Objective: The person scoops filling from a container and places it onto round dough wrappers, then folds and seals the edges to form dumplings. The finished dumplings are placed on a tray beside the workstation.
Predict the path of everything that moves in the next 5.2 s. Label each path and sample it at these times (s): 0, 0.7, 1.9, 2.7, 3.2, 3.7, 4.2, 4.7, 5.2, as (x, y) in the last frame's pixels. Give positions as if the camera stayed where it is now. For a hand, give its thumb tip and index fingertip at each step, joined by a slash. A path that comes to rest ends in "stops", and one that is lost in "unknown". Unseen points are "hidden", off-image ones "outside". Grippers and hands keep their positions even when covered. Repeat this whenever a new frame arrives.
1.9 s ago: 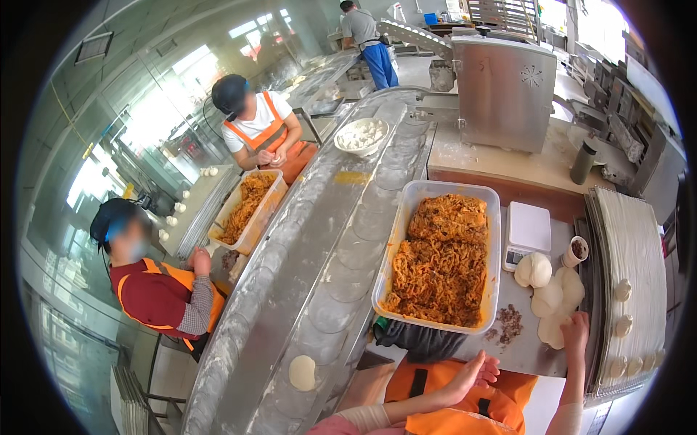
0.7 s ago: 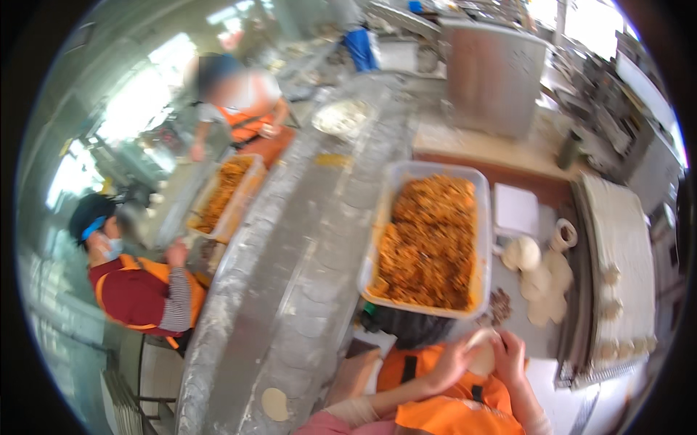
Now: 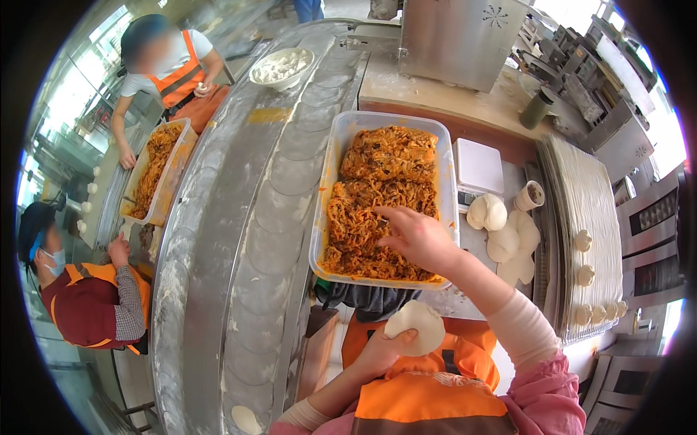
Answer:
round dough wrapper / dumpling: (415, 327) (383, 320) (381, 266) (375, 299) (359, 318) (364, 315) (367, 303) (376, 305) (406, 319)
metal fork: hidden hidden (409, 284) (400, 264) (379, 238) (389, 233) (400, 246) (381, 207) hidden
left hand: (414, 332)/(419, 319) (380, 322)/(384, 308) (394, 275)/(383, 251) (360, 295)/(379, 276) (358, 320)/(360, 302) (360, 317)/(366, 301) (367, 310)/(367, 286) (377, 307)/(379, 290) (411, 315)/(410, 304)
right hand: (389, 236)/(386, 220) (370, 240)/(372, 248) (410, 294)/(418, 290) (426, 205)/(424, 229) (373, 244)/(375, 239) (380, 234)/(383, 235) (425, 196)/(419, 223) (386, 214)/(387, 210) (427, 309)/(427, 299)

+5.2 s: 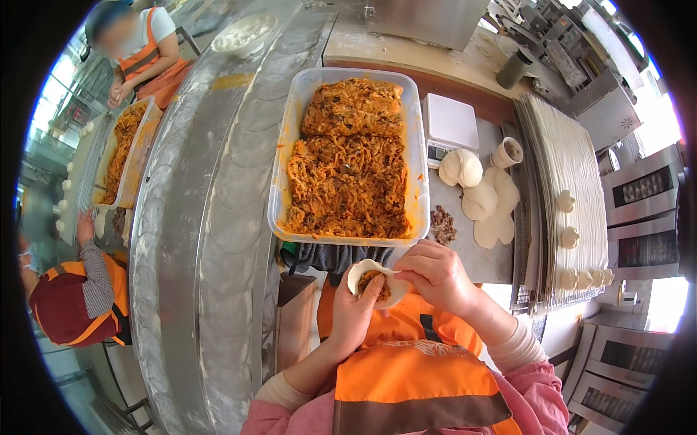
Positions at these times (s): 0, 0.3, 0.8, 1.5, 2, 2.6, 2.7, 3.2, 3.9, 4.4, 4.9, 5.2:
round dough wrapper / dumpling: (377, 284) (392, 293) (395, 301) (384, 302) (382, 293) (383, 286) (383, 287) (383, 292) (376, 290) (372, 296) (371, 302) (371, 304)
left hand: (382, 280)/(382, 268) (393, 286)/(396, 278) (397, 294)/(400, 279) (386, 288)/(392, 275) (383, 286)/(390, 267) (383, 282)/(387, 261) (384, 284)/(389, 265) (366, 268)/(390, 268) (352, 268)/(382, 272) (351, 270)/(378, 271) (362, 289)/(376, 287) (353, 277)/(378, 290)
right hand: (399, 272)/(399, 261) (408, 281)/(408, 273) (403, 289)/(401, 277) (400, 290)/(398, 280) (401, 286)/(401, 277) (403, 288)/(403, 278) (402, 292)/(402, 283) (396, 288)/(393, 278) (394, 284)/(391, 280) (386, 294)/(385, 284) (385, 297)/(386, 292) (388, 301)/(385, 294)

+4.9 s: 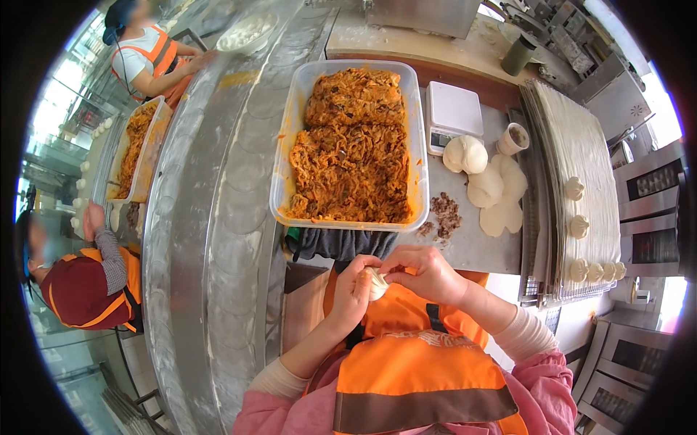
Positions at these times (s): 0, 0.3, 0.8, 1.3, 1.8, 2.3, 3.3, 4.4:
round dough wrapper / dumpling: (375, 283) (375, 285) (385, 285) (399, 287) (408, 281) (408, 284) (424, 273) (559, 153)
left hand: (365, 269)/(382, 269) (357, 258)/(383, 272) (362, 254)/(392, 271) (380, 259)/(404, 269) (397, 252)/(412, 269) (397, 255)/(411, 272) (410, 247)/(429, 261) (411, 245)/(432, 260)
right hand: (389, 278)/(390, 273) (392, 282)/(388, 275) (395, 290)/(391, 276) (405, 290)/(409, 284) (433, 252)/(436, 240) (447, 222)/(447, 220) (432, 288)/(435, 273) (552, 159)/(559, 145)

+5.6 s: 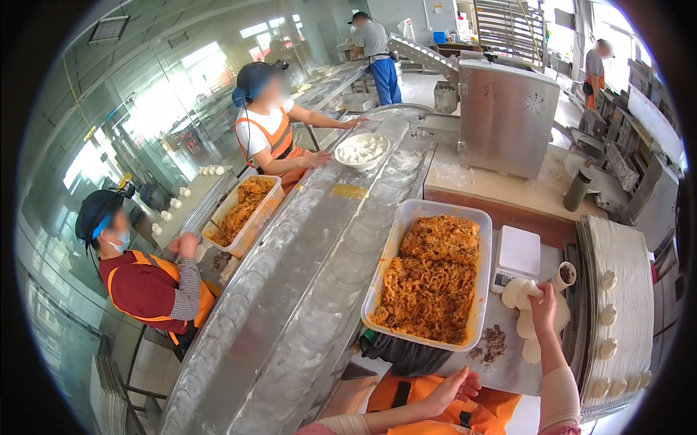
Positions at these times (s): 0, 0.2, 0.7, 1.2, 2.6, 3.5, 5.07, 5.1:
round dough wrapper / dumpling: (527, 295) (537, 301) (480, 372) (469, 373) (387, 368) (389, 332) (375, 346) (375, 346)
metal fork: hidden hidden hidden hidden hidden (427, 295) (418, 270) (419, 271)
left hand: (465, 368)/(477, 378) (475, 369)/(484, 375) (480, 370)/(484, 365) (469, 374)/(465, 365) (388, 371)/(394, 362) (383, 331)/(395, 321) (374, 343)/(390, 338) (375, 343)/(390, 338)
right hand: (533, 300)/(541, 286) (535, 308)/(548, 287) (492, 380)/(494, 364) (474, 374)/(474, 373) (390, 307)/(392, 303) (468, 260)/(458, 279) (428, 264)/(428, 265) (429, 263)/(429, 265)

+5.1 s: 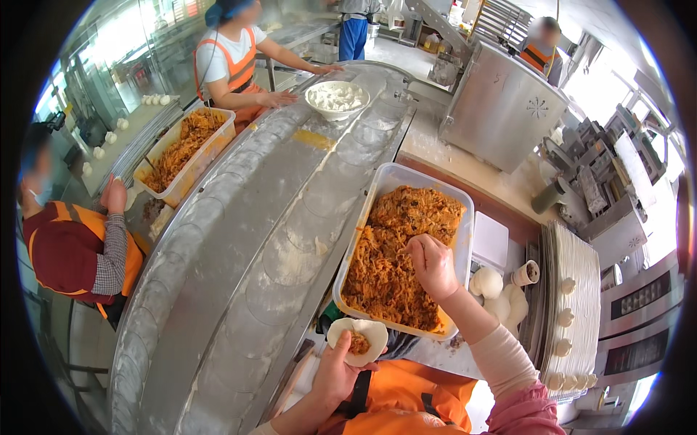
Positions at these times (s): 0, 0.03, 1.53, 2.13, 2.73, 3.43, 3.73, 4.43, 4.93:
round dough wrapper / dumpling: (357, 340) (357, 340) (380, 305) (384, 322) (409, 341) (414, 359) (409, 365) (414, 359) (412, 353)
metal fork: (408, 251) (409, 251) (423, 269) (416, 244) (409, 248) stops
left hand: (349, 333)/(363, 325) (350, 333)/(362, 325) (383, 305)/(385, 286) (386, 316)/(391, 307) (414, 339)/(408, 323) (416, 353)/(418, 342) (413, 356)/(414, 346) (414, 348)/(421, 335) (412, 344)/(420, 329)
right hand: (414, 244)/(412, 245) (415, 242)/(413, 244) (455, 238)/(448, 251) (425, 257)/(425, 252) (435, 338)/(433, 334) (433, 355)/(434, 346) (427, 360)/(427, 352) (430, 353)/(432, 344) (432, 351)/(432, 341)

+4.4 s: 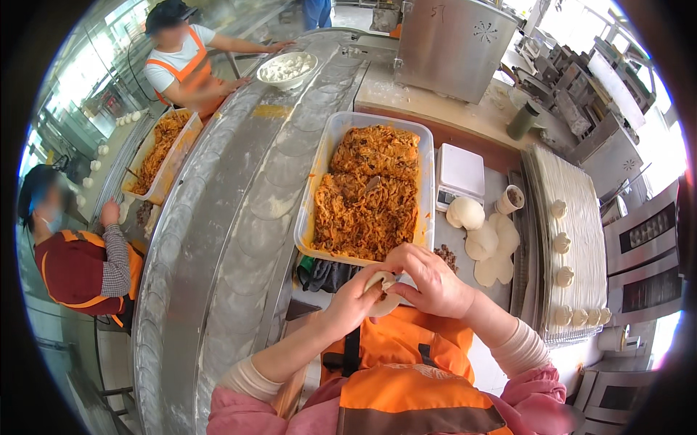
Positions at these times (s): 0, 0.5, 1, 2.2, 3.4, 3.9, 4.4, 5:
round dough wrapper / dumpling: (382, 294) (378, 286) (378, 276) (364, 296) (366, 288) (367, 295) (369, 297) (376, 304)
left hand: (382, 283)/(389, 269) (377, 277)/(385, 261) (379, 273)/(387, 257) (347, 269)/(373, 281) (350, 270)/(375, 269) (350, 264)/(378, 280) (359, 278)/(378, 283) (359, 274)/(386, 293)
right hand: (395, 284)/(392, 273) (397, 282)/(393, 270) (400, 272)/(392, 261) (378, 295)/(371, 285) (381, 287)/(382, 279) (383, 294)/(381, 288) (385, 292)/(384, 287) (386, 308)/(386, 296)

